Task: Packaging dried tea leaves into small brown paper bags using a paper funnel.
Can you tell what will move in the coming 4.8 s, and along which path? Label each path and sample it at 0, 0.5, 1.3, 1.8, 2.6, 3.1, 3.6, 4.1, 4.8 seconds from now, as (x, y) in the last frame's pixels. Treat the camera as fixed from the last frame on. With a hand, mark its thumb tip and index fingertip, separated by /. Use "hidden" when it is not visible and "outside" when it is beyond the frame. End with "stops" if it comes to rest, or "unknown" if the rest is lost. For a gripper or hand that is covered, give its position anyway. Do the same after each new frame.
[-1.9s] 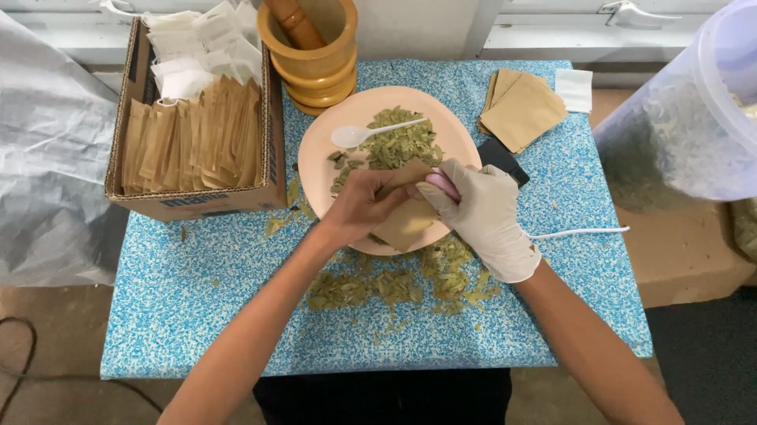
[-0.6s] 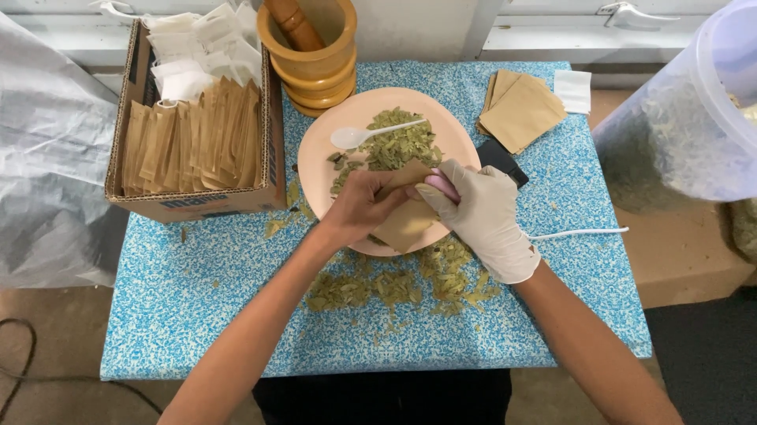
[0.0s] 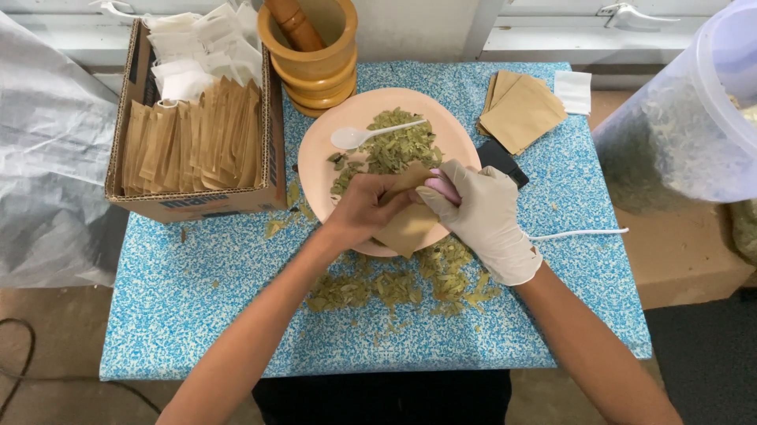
left hand: (414, 188)/(411, 207) (414, 196)/(419, 209) (416, 192)/(399, 219) (416, 193)/(403, 220) (416, 193)/(404, 220) (417, 197)/(410, 221) (415, 200)/(414, 218) (418, 197)/(407, 222) (419, 196)/(406, 221)

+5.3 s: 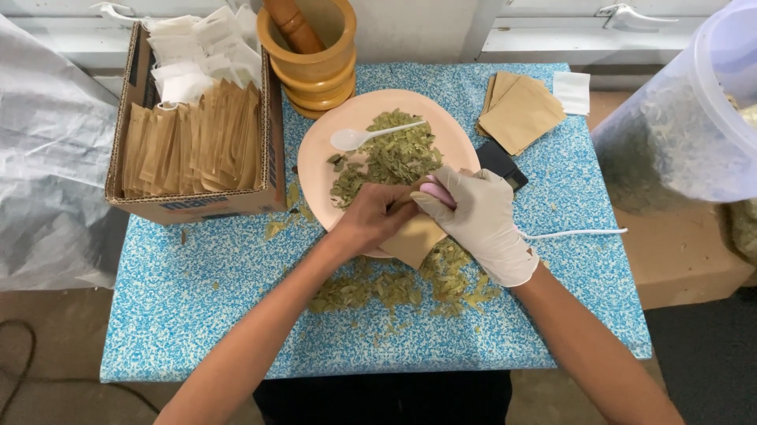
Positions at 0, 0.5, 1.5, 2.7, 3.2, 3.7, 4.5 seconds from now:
left hand: (416, 198)/(410, 221) (416, 199)/(409, 222) (415, 201)/(409, 222) (415, 201)/(421, 215) (414, 200)/(415, 219) (415, 200)/(418, 217) (415, 200)/(428, 205)

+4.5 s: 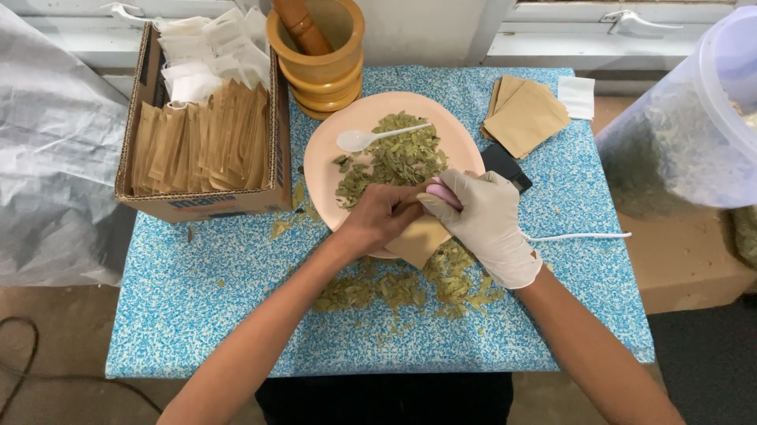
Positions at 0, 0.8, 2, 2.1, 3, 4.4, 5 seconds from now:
brown paper bag: (419, 230) (419, 230) (418, 230) (418, 230) (415, 223) (410, 197) (409, 194)
left hand: (420, 201)/(433, 206) (420, 202)/(434, 206) (424, 200)/(425, 215) (422, 200)/(426, 215) (416, 198)/(431, 192) (419, 212)/(417, 211) (420, 211)/(419, 205)

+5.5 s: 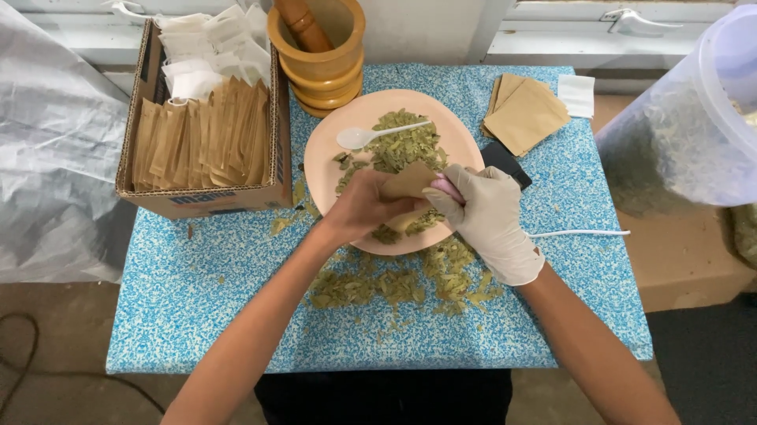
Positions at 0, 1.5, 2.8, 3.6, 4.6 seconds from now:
brown paper bag: (409, 191) (411, 194) (410, 214) (407, 214) (397, 213)
left hand: (421, 205)/(422, 196) (417, 193)/(419, 186) (417, 196)/(421, 190) (420, 191)/(408, 210) (406, 166)/(387, 197)
right hand: (428, 188)/(449, 193) (432, 187)/(454, 196) (429, 194)/(447, 194) (427, 194)/(448, 181) (421, 206)/(437, 179)

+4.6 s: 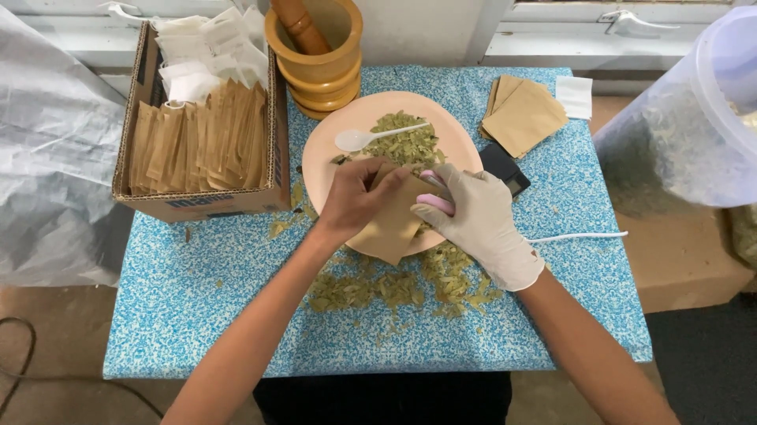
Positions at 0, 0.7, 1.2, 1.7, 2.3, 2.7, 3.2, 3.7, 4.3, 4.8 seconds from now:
left hand: (404, 168)/(385, 199) (402, 163)/(380, 198) (412, 178)/(392, 198) (414, 182)/(404, 196) (411, 181)/(408, 189) (420, 189)/(417, 196) (410, 195)/(411, 189) (406, 197)/(409, 187) (412, 197)/(417, 187) (417, 203)/(420, 186)
right hand: (419, 208)/(435, 181) (419, 198)/(434, 195) (420, 199)/(442, 199) stops

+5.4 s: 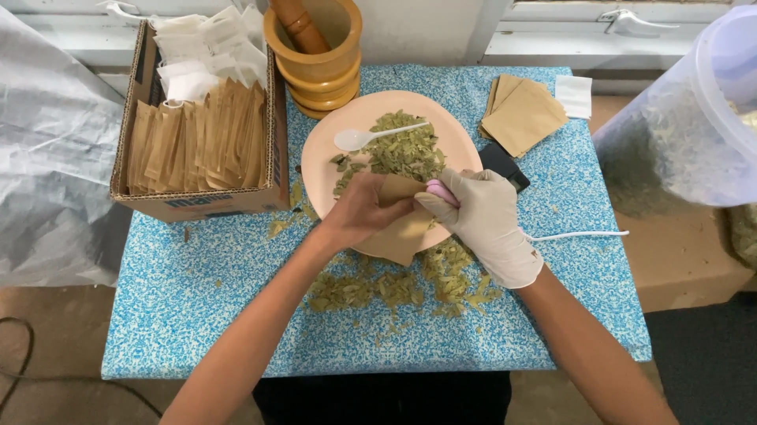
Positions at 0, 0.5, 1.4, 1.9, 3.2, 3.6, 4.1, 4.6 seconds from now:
brown paper bag: (396, 223) (397, 223) (401, 234) (402, 232) (406, 228) (407, 229) (409, 232) (415, 238)
left hand: (417, 203)/(423, 189) (417, 204)/(425, 186) (419, 216)/(427, 203) (417, 209)/(409, 218) (420, 188)/(399, 212) (416, 189)/(396, 212) (420, 192)/(412, 212) (420, 198)/(420, 213)

